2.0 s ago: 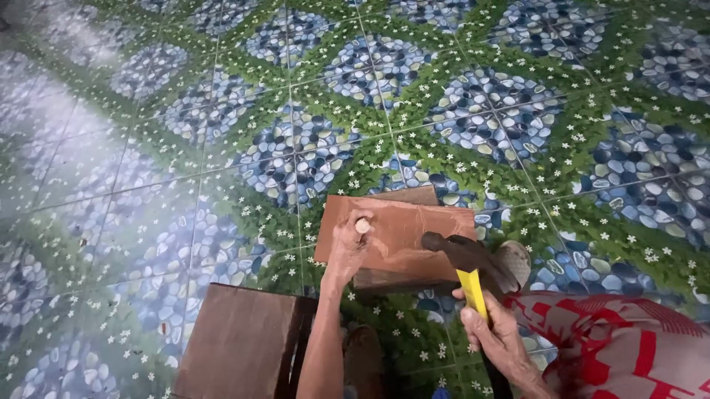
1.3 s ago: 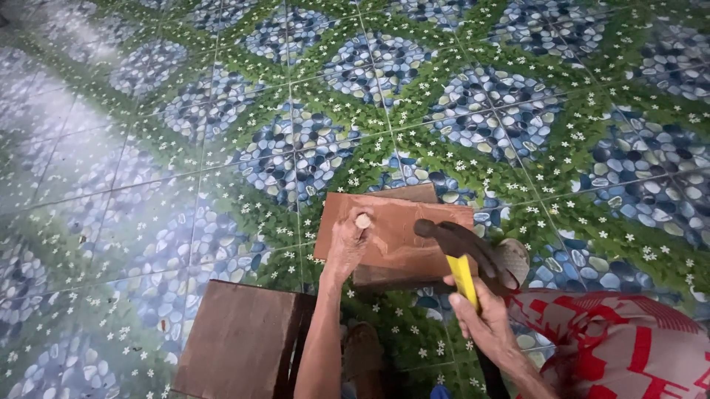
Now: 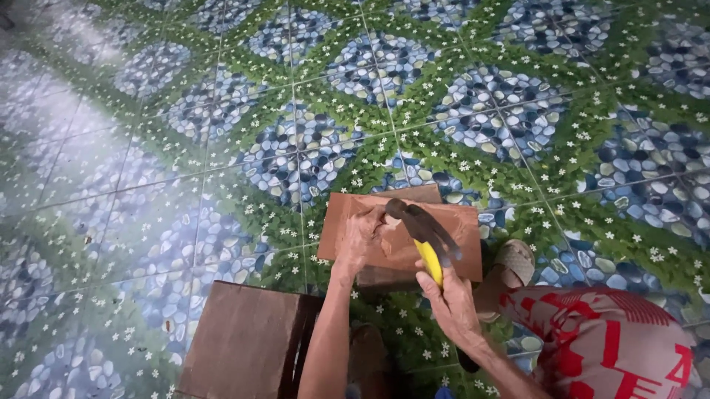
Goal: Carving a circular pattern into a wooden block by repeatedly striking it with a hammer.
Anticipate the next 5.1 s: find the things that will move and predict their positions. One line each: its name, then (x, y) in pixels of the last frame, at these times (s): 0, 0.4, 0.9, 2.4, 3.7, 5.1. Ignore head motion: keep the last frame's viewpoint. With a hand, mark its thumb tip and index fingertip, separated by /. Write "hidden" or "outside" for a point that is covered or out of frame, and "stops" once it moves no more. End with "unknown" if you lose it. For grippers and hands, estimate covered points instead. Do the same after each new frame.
claw hammer with yellow and black handle: (434, 269) (433, 267) (446, 264) (525, 257) (454, 242) (454, 242)
chisel with wooden handle: (379, 223) (379, 220) (376, 217) (396, 214) (393, 205) (389, 201)
left hand: (382, 222)/(385, 223) (398, 221)/(390, 212) (387, 220)/(383, 203) (409, 218)/(404, 207) (400, 214)/(399, 198) (394, 210)/(396, 196)
right hand: (423, 275)/(421, 257) (421, 274)/(422, 261) (432, 270)/(427, 267) (517, 246)/(515, 259) (447, 247)/(434, 242) (448, 247)/(443, 252)

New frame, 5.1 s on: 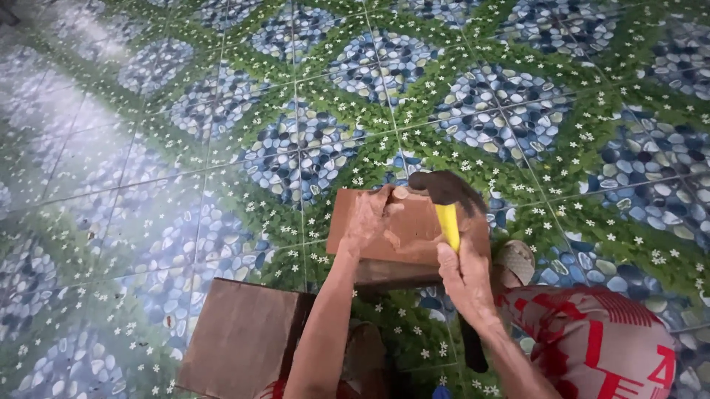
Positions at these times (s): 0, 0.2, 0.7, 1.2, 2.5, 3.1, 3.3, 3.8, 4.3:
claw hammer with yellow and black handle: (453, 242) (452, 239) (444, 221) (453, 237) (446, 267) (446, 267) (443, 267) (453, 253) (444, 249)
left hand: (393, 209)/(395, 194) (395, 206)/(395, 194) (399, 203)/(391, 192) (390, 205)/(379, 190) (382, 204)/(382, 195) (386, 205)/(387, 198) (387, 204)/(383, 198) (405, 213)/(399, 197) (405, 213)/(398, 197)
right hand: (446, 247)/(441, 251) (443, 246)/(435, 247) (436, 230)/(431, 229) (445, 237)/(436, 237) (437, 261)/(435, 268) (435, 262)/(433, 270) (433, 264)/(436, 272) (436, 252)/(446, 246) (433, 249)/(434, 252)

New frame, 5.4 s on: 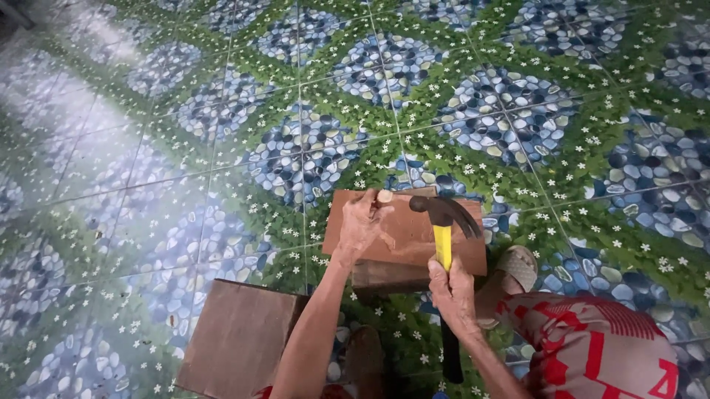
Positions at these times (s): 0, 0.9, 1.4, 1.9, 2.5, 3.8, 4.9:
claw hammer with yellow and black handle: (445, 263) (439, 247) (425, 239) (438, 237) (427, 241) (439, 238) (429, 282)
chisel with wooden handle: (376, 204) (381, 202) (380, 203) (381, 201) (377, 203) (362, 204) (352, 211)
left hand: (389, 206)/(382, 196) (393, 208)/(383, 198) (396, 210)/(387, 199) (396, 210)/(387, 197) (393, 210)/(384, 198) (376, 209)/(364, 198) (362, 207)/(362, 207)
right hand: (434, 264)/(432, 265) (425, 249)/(429, 237) (417, 247)/(420, 247) (428, 242)/(434, 240) (414, 248)/(420, 246) (436, 240)/(420, 260) (419, 275)/(415, 284)

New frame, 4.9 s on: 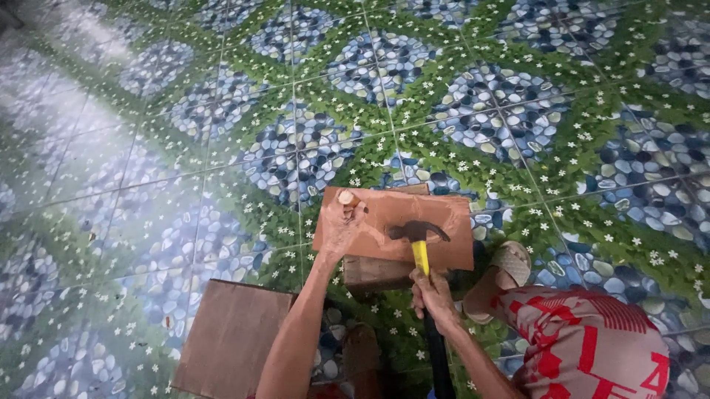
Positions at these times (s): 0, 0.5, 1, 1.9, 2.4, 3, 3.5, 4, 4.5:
claw hammer with yellow and black handle: (425, 278) (427, 278) (427, 278) (408, 251) (407, 266) (428, 302) (439, 304) (436, 277) (429, 285)
chisel with wooden handle: (347, 208) (351, 209) (354, 210) (361, 210) (357, 214) (329, 204) (311, 232) (323, 262) (310, 241)
left hand: (357, 204)/(357, 204) (358, 206)/(359, 202) (358, 211)/(361, 204) (377, 206)/(372, 193) (366, 217)/(367, 198) (335, 205)/(340, 195) (314, 236)/(309, 231) (332, 272)/(320, 258) (323, 244)/(310, 253)
right hand: (415, 271)/(411, 280) (417, 272)/(417, 282) (417, 272)/(417, 282) (401, 258)/(406, 250) (402, 272)/(399, 259) (416, 298)/(421, 310) (426, 296)/(419, 283) (423, 270)/(423, 260) (428, 272)/(418, 280)

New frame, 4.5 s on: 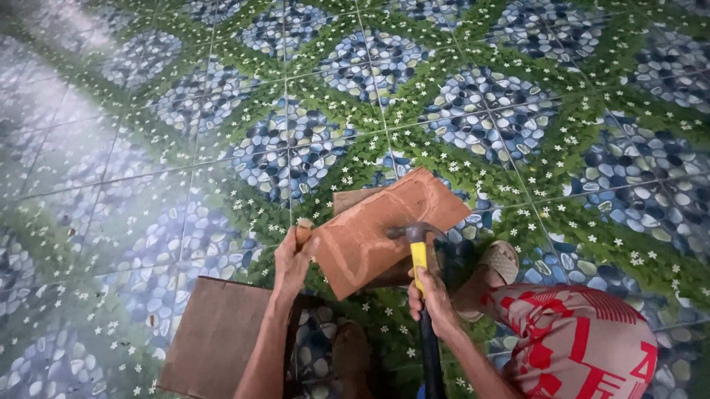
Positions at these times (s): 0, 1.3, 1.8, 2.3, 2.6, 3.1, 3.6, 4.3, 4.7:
claw hammer with yellow and black handle: (420, 280) (419, 284) (419, 284) (420, 284) (425, 291) (425, 289) (426, 290) (449, 282) (442, 302)
chisel with wooden handle: (302, 236) (353, 204) (350, 214) (369, 223) (407, 260) (405, 254) (406, 255) (400, 245) (392, 239)
left hand: (316, 239)/(302, 248) (364, 207)/(363, 204) (361, 215)/(359, 210) (373, 221)/(369, 224) (421, 258)/(418, 255) (406, 259)/(415, 252) (411, 255)/(416, 254) (403, 246)/(405, 245) (396, 247)/(403, 237)
right hand: (419, 268)/(409, 276) (415, 275)/(407, 284) (415, 273)/(409, 286) (416, 274)/(410, 286) (419, 273)/(418, 296) (419, 273)/(411, 285) (418, 273)/(416, 289) (444, 284)/(435, 285) (437, 310)/(439, 292)

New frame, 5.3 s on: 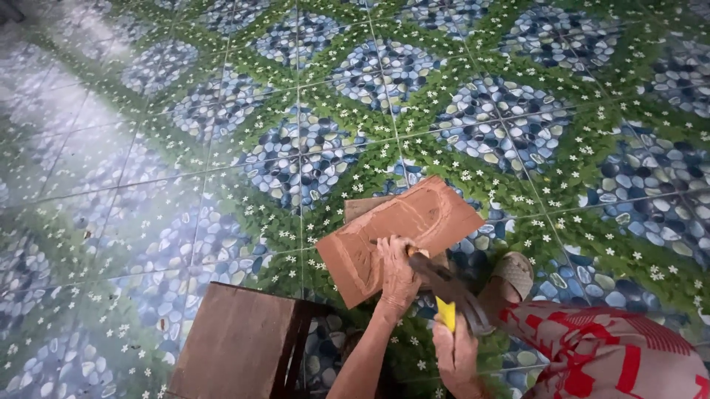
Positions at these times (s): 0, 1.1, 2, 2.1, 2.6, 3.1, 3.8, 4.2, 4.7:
claw hammer with yellow and black handle: (448, 319) (456, 331) (434, 218) (421, 195) (409, 182) (381, 161) (368, 169) (372, 169) (381, 157)
chisel with wooden handle: (405, 249) (406, 251) (353, 203) stops
left hand: (419, 250)/(414, 249) (411, 261)/(411, 248) (368, 213)/(363, 199) (360, 204)/(355, 200) (343, 210)/(344, 196) (359, 202)/(350, 198) stops
right hand: (441, 327)/(448, 312) (448, 330)/(446, 341) (432, 222)/(422, 231) (414, 196)/(410, 194) (403, 182)/(401, 192) (376, 161)/(382, 176) (361, 169)/(364, 173) (364, 169)/(367, 181) (375, 160)/(379, 169)

